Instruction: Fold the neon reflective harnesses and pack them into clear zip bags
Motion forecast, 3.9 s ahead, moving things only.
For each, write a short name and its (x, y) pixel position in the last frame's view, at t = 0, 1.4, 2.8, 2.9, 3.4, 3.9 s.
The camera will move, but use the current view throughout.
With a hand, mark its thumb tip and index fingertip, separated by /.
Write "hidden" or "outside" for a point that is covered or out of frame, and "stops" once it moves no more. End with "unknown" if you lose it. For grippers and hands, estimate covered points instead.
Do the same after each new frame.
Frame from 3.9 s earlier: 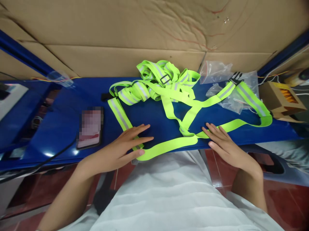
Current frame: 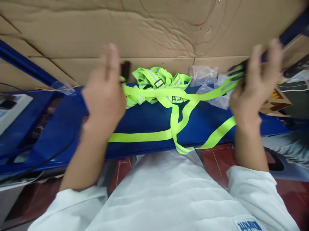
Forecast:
neon reflective harness: (180, 106) (173, 115) (169, 123) (169, 123) (163, 117) (162, 104)
left hand: (111, 83)/(109, 45) (154, 87)/(164, 92) (167, 111)/(164, 103) (168, 114)/(165, 106) (171, 120)/(171, 106) (158, 96)/(165, 95)
right hand: (247, 76)/(255, 45) (167, 93)/(163, 77) (160, 107)/(158, 89) (161, 111)/(155, 94) (159, 94)/(164, 99) (162, 83)/(151, 57)

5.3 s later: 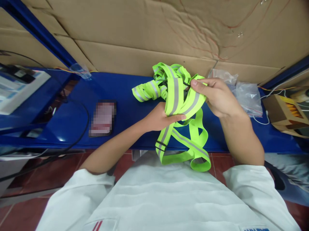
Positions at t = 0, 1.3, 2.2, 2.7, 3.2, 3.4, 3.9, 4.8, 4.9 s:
neon reflective harness: (183, 109) (182, 118) (180, 117) (181, 113) (188, 112) (185, 113) (182, 117) (192, 103) (192, 107)
left hand: (188, 118)/(186, 112) (189, 127)/(190, 121) (187, 133)/(186, 128) (190, 128)/(191, 121) (190, 133)/(188, 127) (191, 126)/(188, 128) (190, 123)/(187, 130) (186, 109)/(186, 102) (188, 110)/(186, 109)
right hand: (190, 82)/(190, 95) (178, 108)/(180, 106) (172, 125)/(171, 102) (176, 111)/(178, 102) (191, 95)/(184, 95) (192, 89)/(179, 95) (175, 128)/(172, 96) (202, 86)/(199, 78) (195, 91)/(196, 77)

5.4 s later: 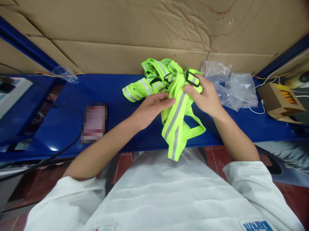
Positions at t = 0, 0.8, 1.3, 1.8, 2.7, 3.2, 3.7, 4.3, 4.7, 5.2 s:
neon reflective harness: (180, 106) (180, 114) (178, 112) (176, 113) (177, 108) (183, 97) (185, 90) (180, 102) (172, 105) (170, 108)
left hand: (180, 99)/(179, 102) (176, 123)/(177, 121) (174, 110)/(181, 108) (180, 124)/(179, 119) (182, 120)/(180, 114) (166, 101)/(162, 104) (163, 95)/(158, 91) (178, 101)/(168, 98) (167, 92)/(167, 97) (170, 97)/(172, 107)
right hand: (183, 88)/(182, 80) (181, 85)/(174, 96) (181, 97)/(182, 83) (182, 92)/(178, 89) (186, 86)/(178, 95) (201, 76)/(196, 75) (213, 66)/(194, 77) (184, 95)/(185, 80) (185, 100)/(178, 79) (184, 106)/(174, 89)

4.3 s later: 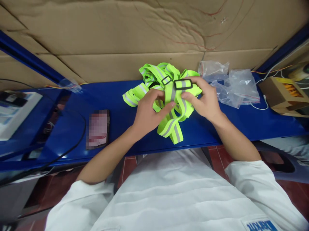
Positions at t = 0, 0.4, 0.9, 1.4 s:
neon reflective harness: (177, 104) (169, 107) (168, 110) (168, 110)
left hand: (174, 103)/(165, 100) (164, 96)/(164, 100) (166, 100)/(170, 109) (161, 103)/(166, 113)
right hand: (180, 97)/(181, 82) (181, 102)/(173, 82) (181, 108)/(170, 92) (185, 109)/(174, 97)

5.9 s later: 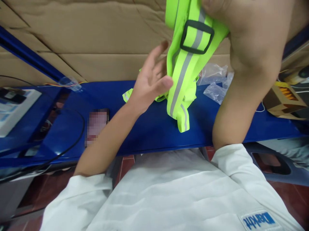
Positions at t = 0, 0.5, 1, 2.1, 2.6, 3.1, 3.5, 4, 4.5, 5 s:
neon reflective harness: (191, 59) (172, 56) (169, 76) (178, 68) (182, 62) (183, 53) (170, 60) (164, 63) (172, 63) (175, 42)
left hand: (172, 80)/(176, 55) (191, 67)/(186, 66) (187, 65)/(181, 73) (183, 92)/(186, 81) (187, 86)/(193, 83) (191, 85)/(187, 73) (182, 83)/(182, 61) (174, 81)/(171, 62) (185, 72)/(188, 70) (183, 84)/(184, 79)

